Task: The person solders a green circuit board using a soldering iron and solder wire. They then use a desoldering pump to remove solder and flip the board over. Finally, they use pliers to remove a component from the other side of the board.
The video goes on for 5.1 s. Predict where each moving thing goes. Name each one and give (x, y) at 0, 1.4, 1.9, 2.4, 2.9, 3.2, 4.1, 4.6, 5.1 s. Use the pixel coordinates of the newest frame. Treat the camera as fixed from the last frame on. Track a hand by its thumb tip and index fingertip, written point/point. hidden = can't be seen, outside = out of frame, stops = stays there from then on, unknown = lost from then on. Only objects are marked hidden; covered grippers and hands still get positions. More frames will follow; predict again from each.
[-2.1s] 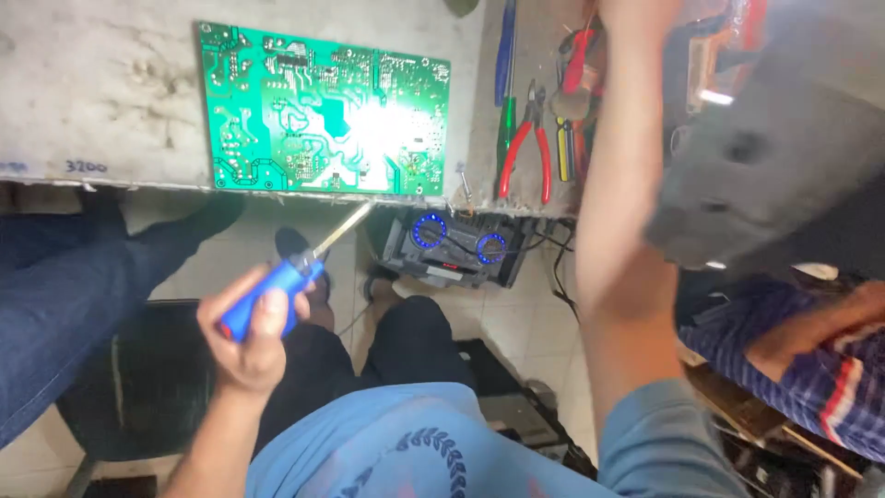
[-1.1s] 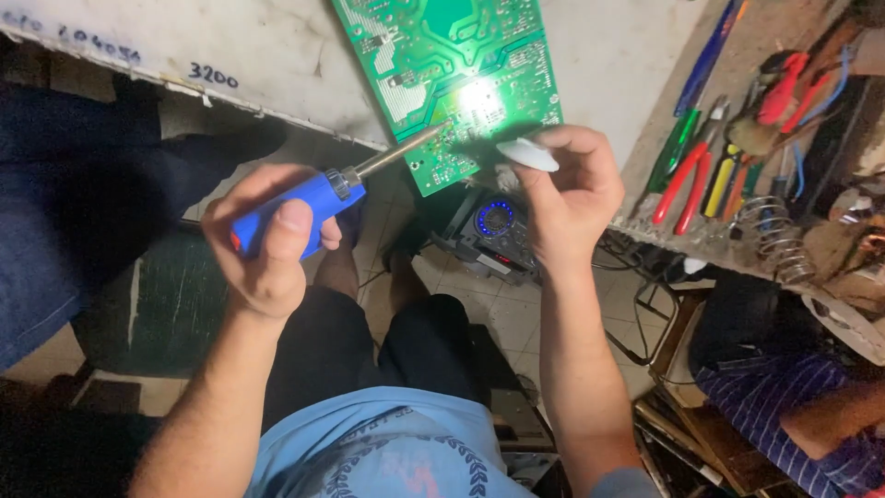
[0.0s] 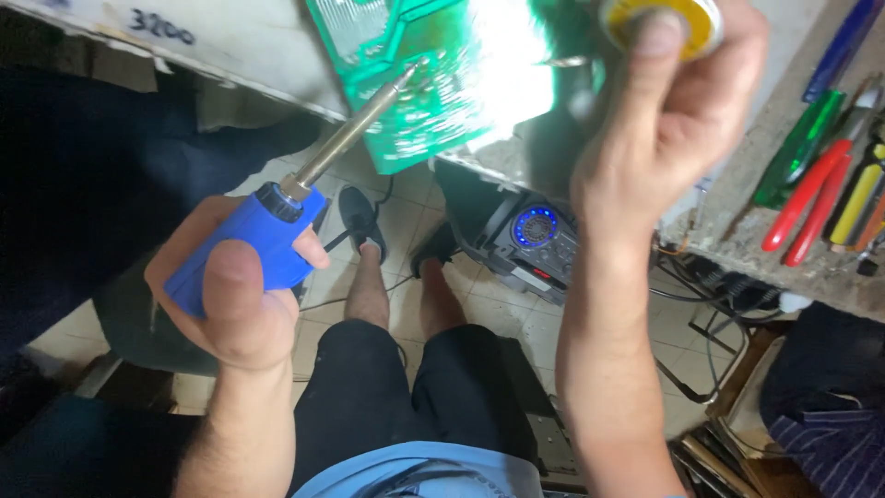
blue soldering iron: (270, 225) (265, 253) (267, 247) (284, 243) (250, 234) (236, 231) (246, 239) stops
yellow and white spool of desoldering wick: (661, 19) (423, 14) (416, 18) (454, 13) (432, 80) (456, 86) stops
left hand: (239, 240)/(306, 245) (264, 271)/(262, 257) (262, 261)/(278, 287) (282, 246)/(250, 263) (214, 236)/(285, 280) (193, 237)/(280, 278) (203, 250)/(290, 287) (205, 246)/(289, 290) (203, 247)/(279, 287)
right hand: (664, 30)/(668, 22) (402, 6)/(447, 15) (390, 9)/(433, 20) (447, 3)/outside (423, 51)/(420, 52) (424, 38)/(420, 39) (394, 53)/(426, 71) (396, 73)/(425, 74) (392, 77)/(421, 78)

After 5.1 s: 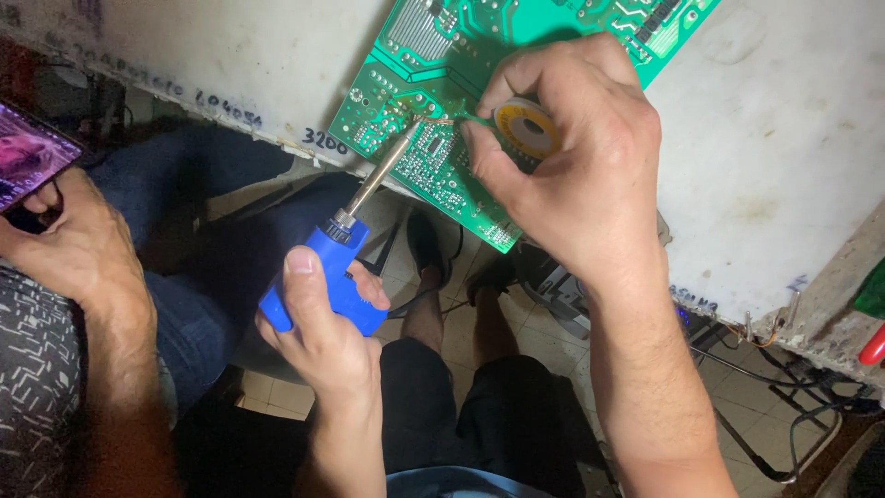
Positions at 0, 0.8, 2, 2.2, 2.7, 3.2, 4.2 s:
yellow and white spool of desoldering wick: (526, 130) (526, 129) (574, 128) stops
left hand: (297, 255)/(352, 296) (297, 254)/(346, 290) (312, 253)/(353, 278) (307, 253)/(359, 275) (306, 259)/(314, 276) (301, 258)/(300, 270) (325, 261)/(355, 292)
right hand: (473, 119)/(500, 123) (473, 120)/(498, 118) (512, 87)/(571, 65) (508, 82)/(564, 65) (507, 88)/(564, 63) stops

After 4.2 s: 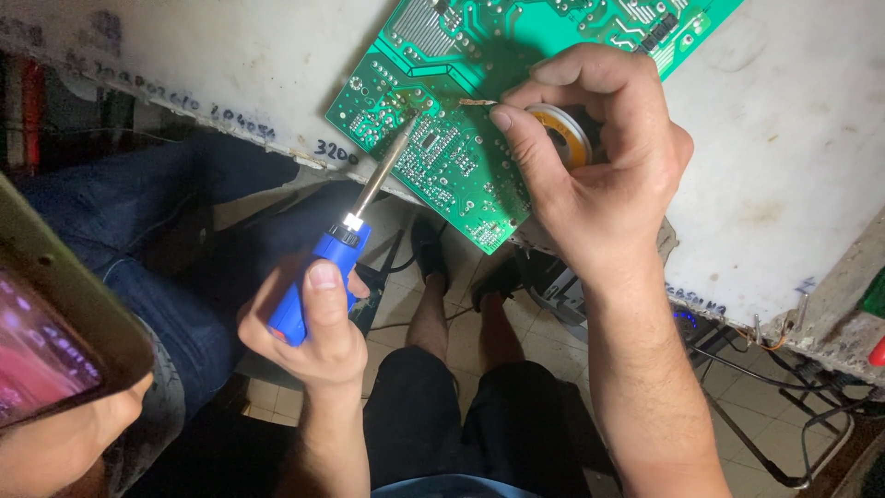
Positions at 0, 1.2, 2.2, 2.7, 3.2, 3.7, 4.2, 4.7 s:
blue soldering iron: (335, 255) (325, 250) (322, 251) (327, 256) (309, 240) (320, 251) (344, 277) (345, 276)
left hand: (326, 268)/(355, 298) (302, 259)/(328, 285) (294, 262)/(312, 280) (313, 270)/(338, 290) (275, 237)/(327, 279) (303, 262)/(336, 285) (358, 299)/(330, 266) (361, 288)/(304, 275)
right hand: (502, 104)/(554, 80) (503, 101)/(559, 67) (488, 103)/(524, 85) stops

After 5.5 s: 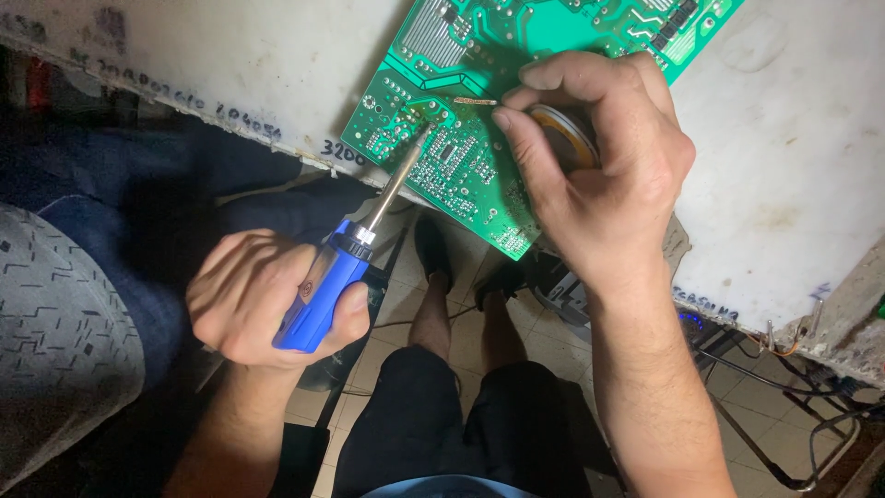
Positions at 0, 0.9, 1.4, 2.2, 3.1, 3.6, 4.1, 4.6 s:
blue soldering iron: (344, 266) (343, 264) (299, 231) (317, 251) (370, 276) (312, 279) (345, 270) (311, 280)
left hand: (360, 288)/(318, 262) (355, 286)/(322, 271) (333, 220)/(258, 312) (319, 259)/(309, 279) (393, 304)/(330, 276) (327, 310)/(292, 270) (359, 294)/(324, 272) (323, 310)/(300, 275)

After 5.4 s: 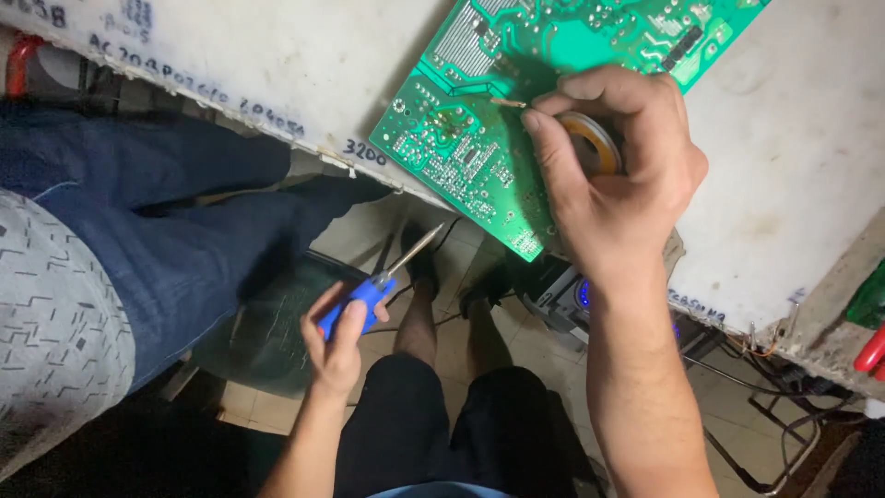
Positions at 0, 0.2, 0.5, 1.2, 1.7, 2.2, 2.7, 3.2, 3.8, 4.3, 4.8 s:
blue soldering iron: (365, 296) (343, 337) (372, 272) (373, 268) (370, 341) (435, 298) (428, 312) (347, 292) (371, 267) (368, 273) (366, 273)
yellow and white spool of desoldering wick: (588, 147) (591, 147) (600, 147) (598, 149) (734, 227) (710, 289) (702, 309) (731, 289) (783, 254) stops
left hand: (361, 313)/(338, 289) (339, 355)/(358, 333) (363, 308)/(343, 279) (364, 302)/(350, 283) (334, 316)/(364, 381) (416, 274)/(450, 306) (401, 284)/(442, 336) (324, 344)/(354, 305) (358, 300)/(348, 279) stops
right hand: (534, 106)/(573, 91) (536, 103)/(575, 91) (536, 104)/(574, 94) (534, 105)/(571, 95) (688, 174)/(733, 179) (669, 237)/(713, 240) (647, 257)/(691, 250) (694, 192)/(736, 185) (516, 210)/(623, 98) (517, 222)/(622, 108) (513, 222)/(622, 112)

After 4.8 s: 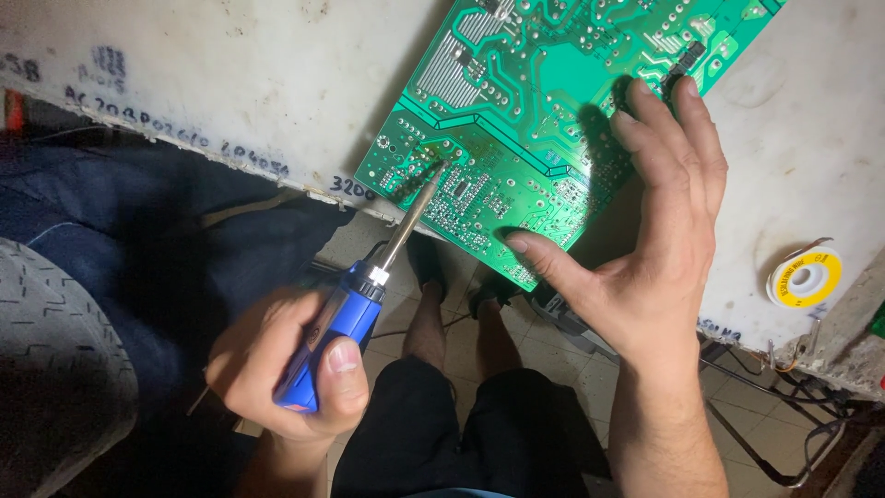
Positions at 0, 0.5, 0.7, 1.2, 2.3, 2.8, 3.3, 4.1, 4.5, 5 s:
left hand: (345, 344)/(335, 311) (344, 343)/(331, 309) (343, 343)/(329, 308) (343, 342)/(330, 308) (360, 345)/(344, 315) (370, 347)/(353, 315) (332, 344)/(328, 313) (350, 341)/(340, 312) (364, 342)/(342, 314) (368, 340)/(330, 293)

